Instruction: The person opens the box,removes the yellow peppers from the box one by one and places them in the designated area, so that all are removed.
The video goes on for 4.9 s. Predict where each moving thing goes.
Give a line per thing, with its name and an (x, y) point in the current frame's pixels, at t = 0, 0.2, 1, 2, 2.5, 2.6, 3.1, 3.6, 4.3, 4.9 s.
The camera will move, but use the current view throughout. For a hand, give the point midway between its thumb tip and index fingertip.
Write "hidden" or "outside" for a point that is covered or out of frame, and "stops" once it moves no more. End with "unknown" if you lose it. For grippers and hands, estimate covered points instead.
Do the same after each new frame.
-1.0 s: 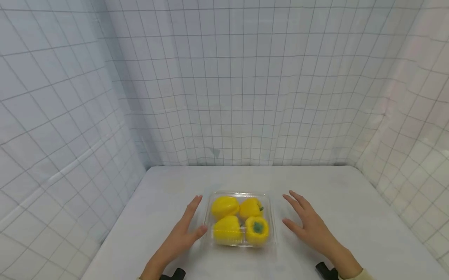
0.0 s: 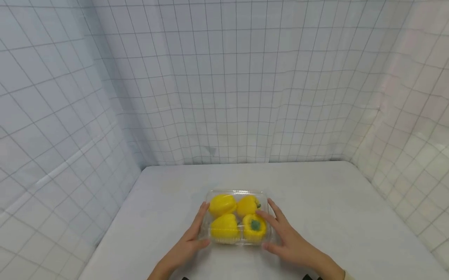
clear plastic clamshell box: (237, 218) (237, 217) (237, 217) (235, 215) (236, 213) (236, 213) (236, 211) (236, 209) (236, 205) (236, 203)
left hand: (203, 219) (201, 220) (200, 220) (199, 211) (196, 204) (196, 203) (195, 196) (195, 192) (197, 187) (198, 188)
right hand: (253, 227) (252, 226) (255, 223) (258, 213) (260, 206) (260, 204) (261, 198) (260, 193) (260, 186) (256, 186)

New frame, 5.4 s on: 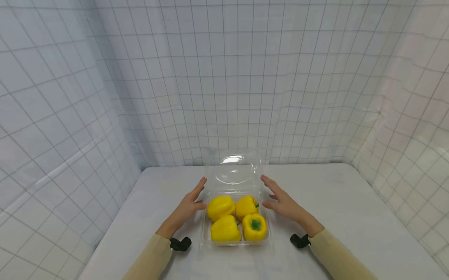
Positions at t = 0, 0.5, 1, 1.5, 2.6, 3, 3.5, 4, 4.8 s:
left hand: (199, 191) (200, 192) (200, 193) (199, 194) (198, 210) (201, 213) stops
right hand: (254, 189) (255, 191) (255, 193) (257, 192) (250, 206) (244, 216) (242, 221) (242, 226) (241, 227)

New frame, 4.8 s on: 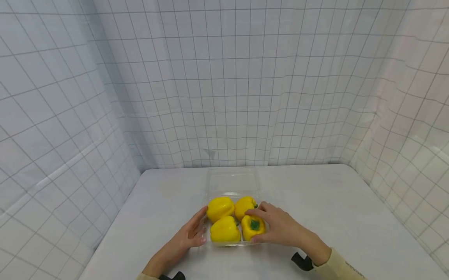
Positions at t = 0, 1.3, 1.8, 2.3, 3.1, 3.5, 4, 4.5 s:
yellow bell pepper: (253, 227) (253, 226) (254, 225) (255, 223) (258, 218) (262, 214) (266, 207) (271, 201)
right hand: (241, 227) (240, 225) (240, 225) (241, 223) (245, 217) (248, 213) (253, 207) (258, 201)

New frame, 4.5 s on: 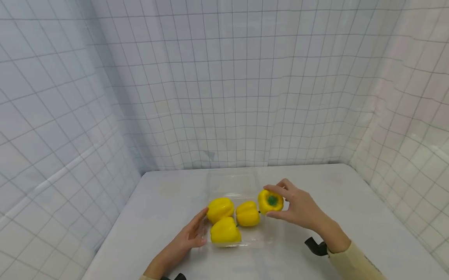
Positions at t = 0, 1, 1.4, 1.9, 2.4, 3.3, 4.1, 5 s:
yellow bell pepper: (271, 201) (278, 198) (280, 200) stops
right hand: (258, 202) (266, 199) (268, 200) (270, 202) (271, 200) (273, 199) (272, 197) (271, 194)

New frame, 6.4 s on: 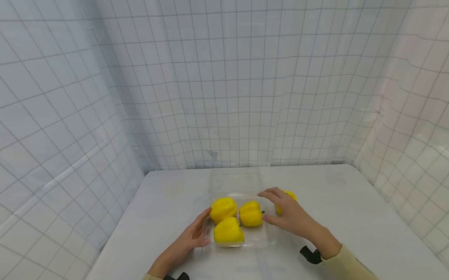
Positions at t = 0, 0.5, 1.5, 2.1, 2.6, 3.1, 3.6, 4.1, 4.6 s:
yellow bell pepper: (251, 214) (251, 214) (252, 216) (251, 217) (252, 217) (254, 214) (254, 213) (257, 210) (259, 209)
right hand: (252, 207) (246, 213) (245, 215) (246, 216) (246, 216) (248, 214) (248, 213) (251, 210) (254, 209)

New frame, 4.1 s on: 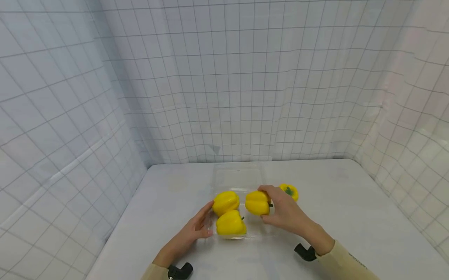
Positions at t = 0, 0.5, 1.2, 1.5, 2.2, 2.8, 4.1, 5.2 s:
yellow bell pepper: (257, 203) (260, 202) (268, 203) (273, 205) (280, 206) (289, 209) (296, 217) (295, 218)
right hand: (252, 203) (255, 202) (260, 203) (262, 205) (270, 207) (277, 208) (283, 216) (282, 217)

